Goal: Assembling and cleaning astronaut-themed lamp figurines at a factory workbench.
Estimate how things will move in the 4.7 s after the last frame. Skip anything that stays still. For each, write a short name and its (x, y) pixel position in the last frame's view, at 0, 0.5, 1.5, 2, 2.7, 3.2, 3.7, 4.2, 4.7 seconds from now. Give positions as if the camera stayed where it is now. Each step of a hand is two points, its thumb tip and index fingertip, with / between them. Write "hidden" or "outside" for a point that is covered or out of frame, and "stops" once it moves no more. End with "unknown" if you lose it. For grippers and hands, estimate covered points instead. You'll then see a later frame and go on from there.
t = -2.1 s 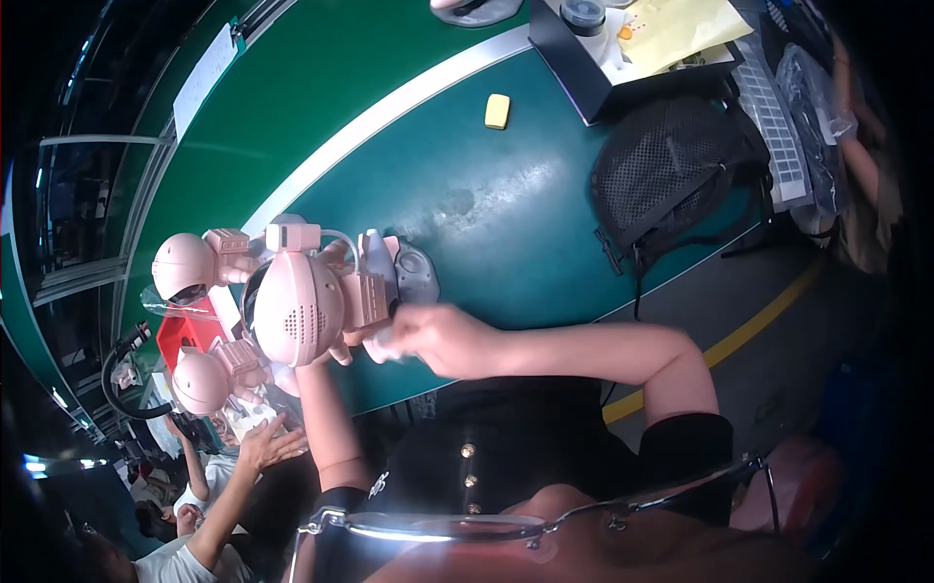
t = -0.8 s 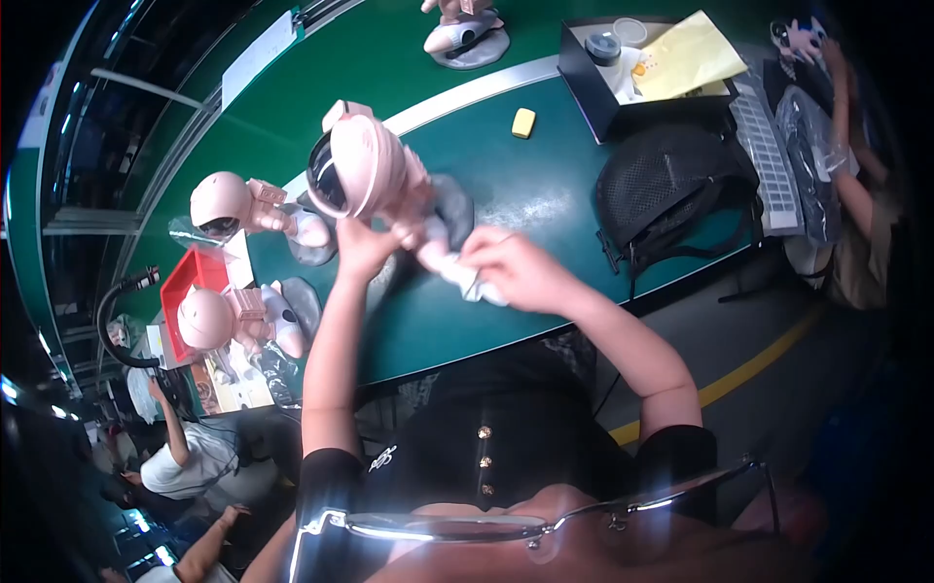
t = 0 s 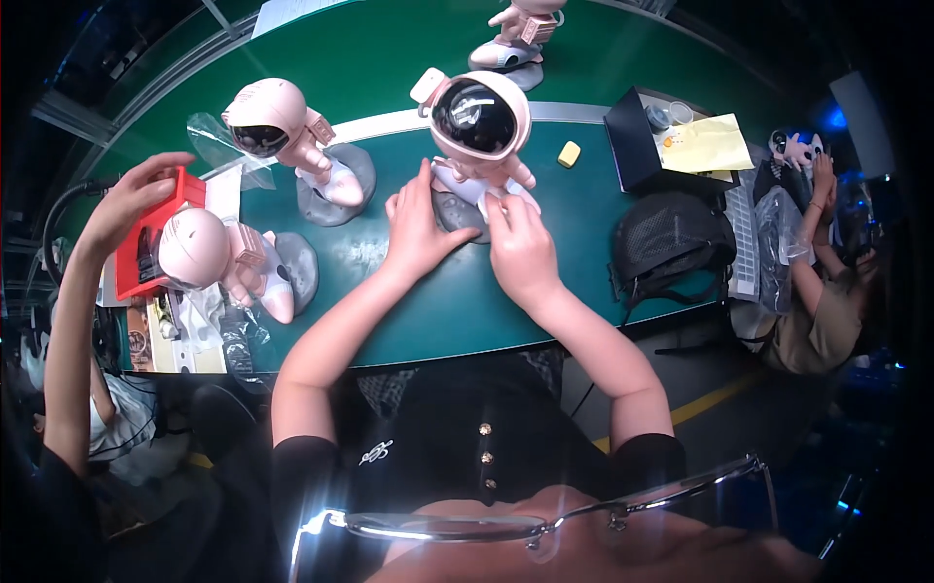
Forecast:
pink astronaut lamp figurine: (479, 153) (503, 161) (489, 159) (475, 156) (406, 140) (423, 125) (278, 127) (197, 135) (208, 115)
white cleaning cloth: (490, 204) (526, 215) (583, 233) (532, 250) (543, 190) (524, 144) (515, 153) (505, 163) (496, 174)
pink astronaut lamp body with gray base: (517, 41) (517, 41) (517, 41) (517, 41) (517, 41) (517, 41) (343, 74) (389, 91) (432, 144)
pink astronaut lamp head with visor film: (540, 3) (540, 3) (540, 3) (540, 3) (540, 3) (540, 3) (343, 7) (382, 12) (445, 69)
left hand: (474, 232)/(426, 161) (451, 216)/(413, 170) (434, 212)/(397, 160) (517, 184)/(503, 160) (366, 119)/(424, 96) (406, 124)/(443, 102) (325, 166)/(311, 112) (226, 159)/(249, 105) (154, 112)/(242, 60)
right hand: (495, 225)/(487, 197) (451, 215)/(452, 201) (586, 225)/(580, 208) (551, 248)/(542, 239) (556, 187)/(567, 160) (530, 137)/(528, 121) (340, 65)/(383, 30) (377, 70)/(395, 48) (457, 156)/(488, 100)

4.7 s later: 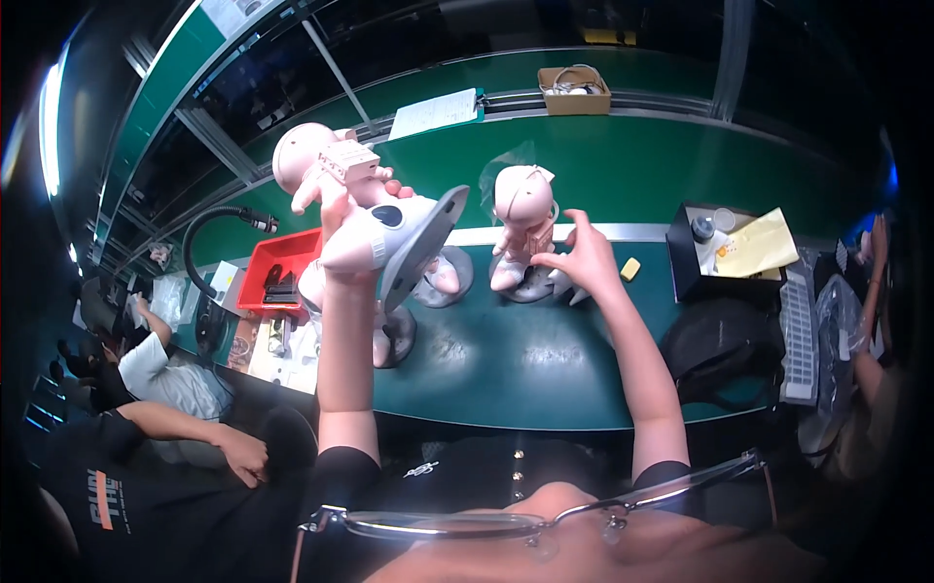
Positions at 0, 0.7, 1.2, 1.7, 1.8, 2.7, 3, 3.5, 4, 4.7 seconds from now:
pink astronaut lamp figurine: (362, 201) (404, 295) (410, 296) (429, 297) (424, 294) (488, 329) stops
white cleaning cloth: (566, 283) (573, 341) (553, 286) (538, 293) (504, 326) (586, 329) (545, 324) (509, 409) (514, 430) (481, 426)
left hand: (329, 188)/(385, 171) (322, 299)/(376, 274) (392, 298)/(427, 276) (410, 294)/(439, 273) (403, 297)/(441, 282) (502, 368)/(507, 334) (505, 377)/(513, 345) (497, 387)/(496, 340) (492, 394)/(484, 320) (454, 344)/(444, 312)
right hand: (535, 265)/(565, 221) (580, 312)/(580, 308) (523, 363)/(515, 277) (534, 334)/(532, 318) (511, 360)/(512, 348) (599, 321)/(594, 311) (533, 354)/(528, 333) (529, 405)/(523, 396) (530, 426)/(521, 421) (490, 442)/(476, 429)

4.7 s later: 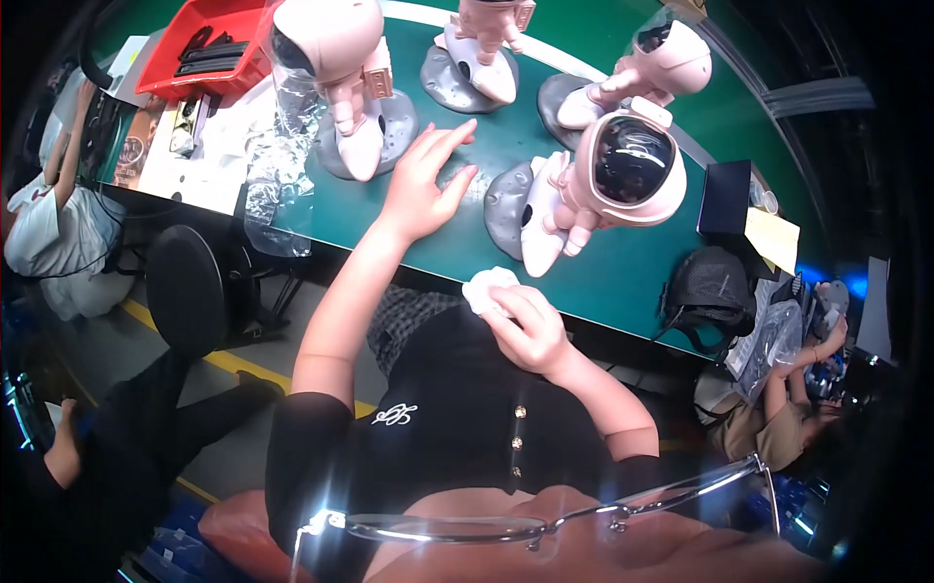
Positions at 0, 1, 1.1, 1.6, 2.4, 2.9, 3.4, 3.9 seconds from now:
pink astronaut lamp figurine: (584, 192) (584, 192) (584, 192) (597, 193) hidden outside outside (750, 35)
white cleaning cloth: (490, 293) (619, 311) (645, 312) (628, 277) (631, 238) (625, 243) (625, 236) (640, 219)
left hand: (471, 171)/(479, 124) (469, 171)/(476, 146) (482, 182)/(489, 151) (566, 265)/(557, 182) outside outside outside (581, 64)/(578, 37)
right hand: (495, 315)/(488, 298) (627, 318)/(625, 311) (654, 301)/(650, 300) (640, 274)/(635, 263) (644, 231)/(641, 224) (635, 241)/(635, 230) (637, 232)/(634, 221) (654, 220)/(654, 205)

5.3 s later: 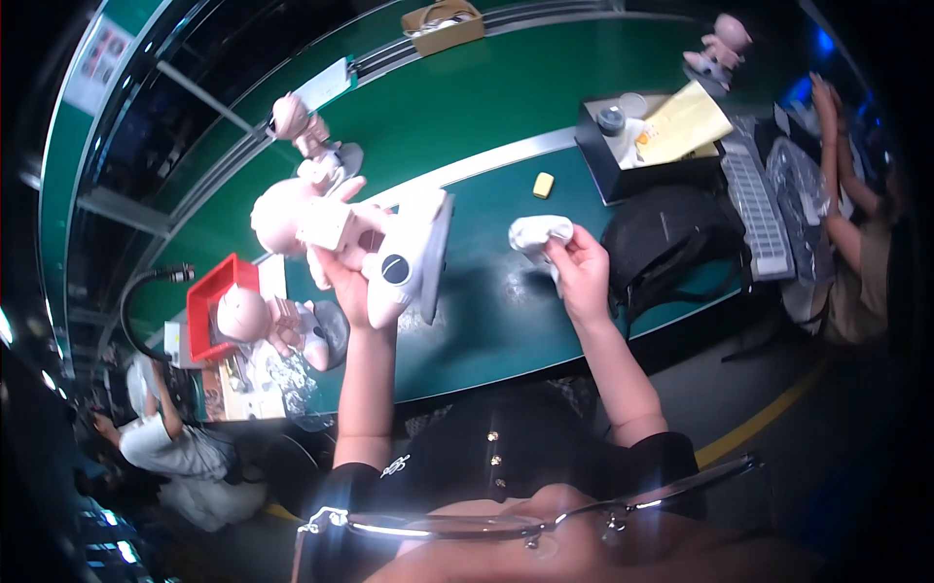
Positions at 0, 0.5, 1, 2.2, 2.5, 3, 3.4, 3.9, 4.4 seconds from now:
white cleaning cloth: (539, 239) (520, 208) (520, 263) (528, 241) (508, 219) (530, 224) (518, 217) (499, 211) (521, 187)
pink astronaut lamp body with gray base: (387, 254) (411, 234) (410, 234) (444, 302) (440, 290) (431, 298) stops
pink astronaut lamp head with visor film: (289, 217) (363, 200) (318, 220) (487, 189) (446, 173) (475, 170) (456, 167) (428, 185) (428, 190)
left hand: (310, 242)/(358, 196) (344, 221)/(388, 179) (371, 231)/(377, 204) (463, 324)/(451, 271) (444, 314)/(446, 245) (394, 286)/(391, 248) (461, 226)/(427, 142) (481, 225)/(448, 154) (481, 230)/(451, 162)
right hand: (546, 242)/(542, 226) (528, 226)/(533, 191) (534, 268)/(525, 258) (544, 180)/(497, 194) (491, 190)/(487, 143) (525, 158)/(504, 163) (505, 152)/(488, 162) (483, 203)/(477, 191) (502, 169)/(496, 156)

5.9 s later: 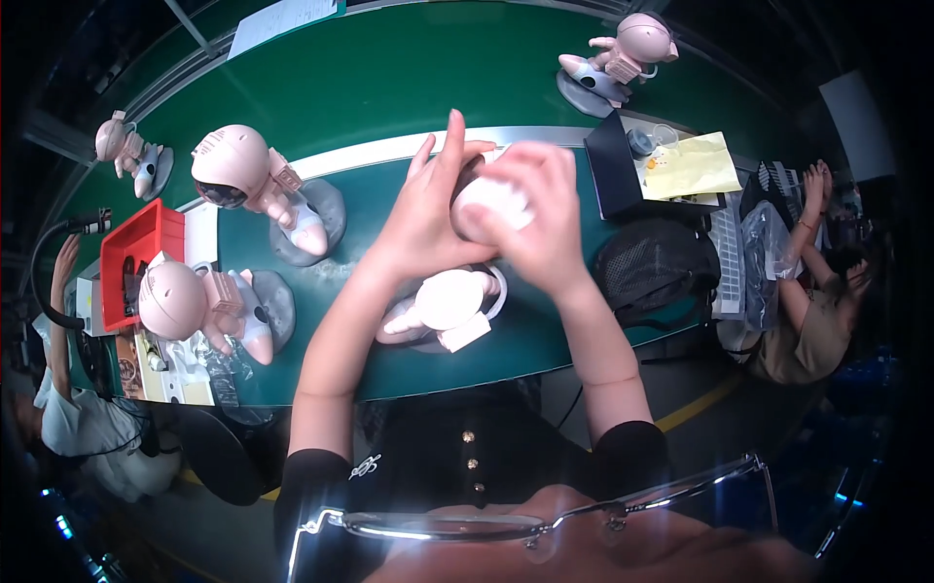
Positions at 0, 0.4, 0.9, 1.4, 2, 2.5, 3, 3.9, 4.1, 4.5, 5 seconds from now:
white cleaning cloth: (493, 204) (537, 227) (553, 266) (534, 297) (549, 312) (466, 357) (555, 275) (515, 281) (515, 277) (519, 271) (427, 266)
pink astronaut lamp body with gray base: (441, 309) (441, 309) (441, 309) (441, 309) (444, 310) (438, 316) (450, 321) (426, 319) (440, 269) (445, 270) (443, 257)
pink astronaut lamp head with visor film: (482, 197) (479, 193) (470, 197) (503, 238) (463, 299) (470, 299) (474, 300) (446, 281) (430, 214) (417, 215) (427, 210)
left hand: (499, 248)/(457, 108) (506, 233)/(449, 101) (502, 232)/(437, 97) (490, 297)/(435, 144) (455, 330)/(448, 259) (449, 327)/(445, 281) (446, 333)/(438, 280) (429, 315)/(424, 268) (464, 253)/(409, 223) (460, 300)/(407, 239) (416, 334)/(399, 311)
right hand: (494, 197)/(502, 168) (551, 231)/(553, 205) (588, 261)/(577, 254) (579, 217)/(498, 172) (556, 291)/(567, 234) (485, 348)/(468, 334) (551, 297)/(557, 279) (550, 275)/(553, 268) (541, 260)/(546, 247) (540, 265)/(549, 239) (447, 307)/(434, 278)

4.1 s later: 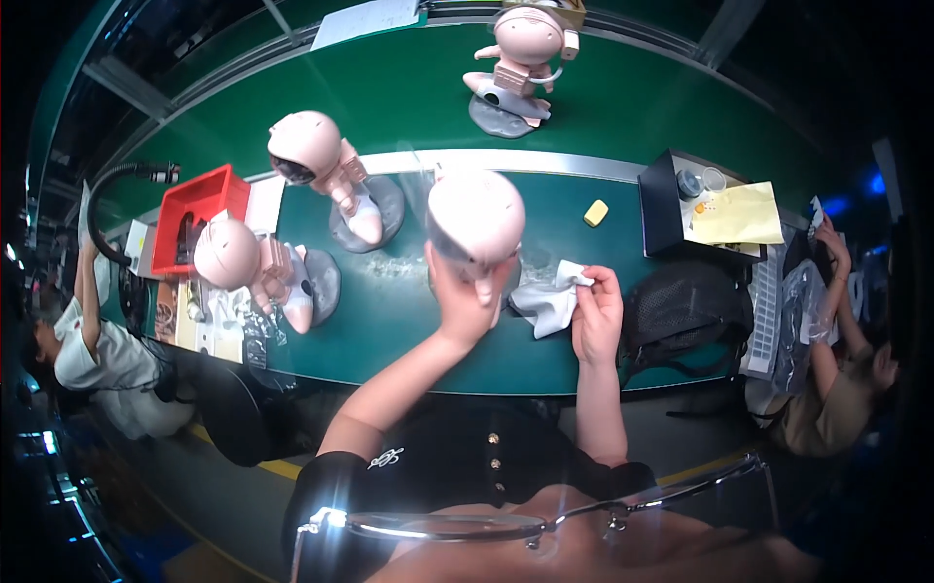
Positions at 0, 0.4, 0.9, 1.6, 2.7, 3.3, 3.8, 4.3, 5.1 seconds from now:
white cleaning cloth: (552, 299) (555, 292) (470, 273) (494, 324) (504, 351) (509, 341) (598, 288) (542, 282) (576, 306)
pink astronaut lamp head with visor film: (476, 219) (464, 218) (473, 215) (473, 215) (473, 215) (473, 215) (473, 215) (504, 209) (571, 220)
pink astronaut lamp figurine: (515, 73) (515, 73) (515, 73) (515, 73) (379, 76) (558, 151) (567, 151) stops
left hand: (506, 267)/(460, 231) (495, 312)/(455, 245) (448, 336)/(437, 311) (431, 334)/(423, 316) (413, 64)/(368, 61) (552, 168)/(563, 115) (414, 223)/(390, 180) (500, 254)/(437, 189) (409, 314)/(388, 275)
right hand: (579, 286)/(585, 274) (576, 290)/(589, 265) (483, 316)/(474, 285) (501, 345)/(484, 327) (517, 343)/(505, 336) (514, 343)/(510, 332) (598, 290)/(609, 268) (565, 278)/(556, 267) (586, 301)/(586, 291)

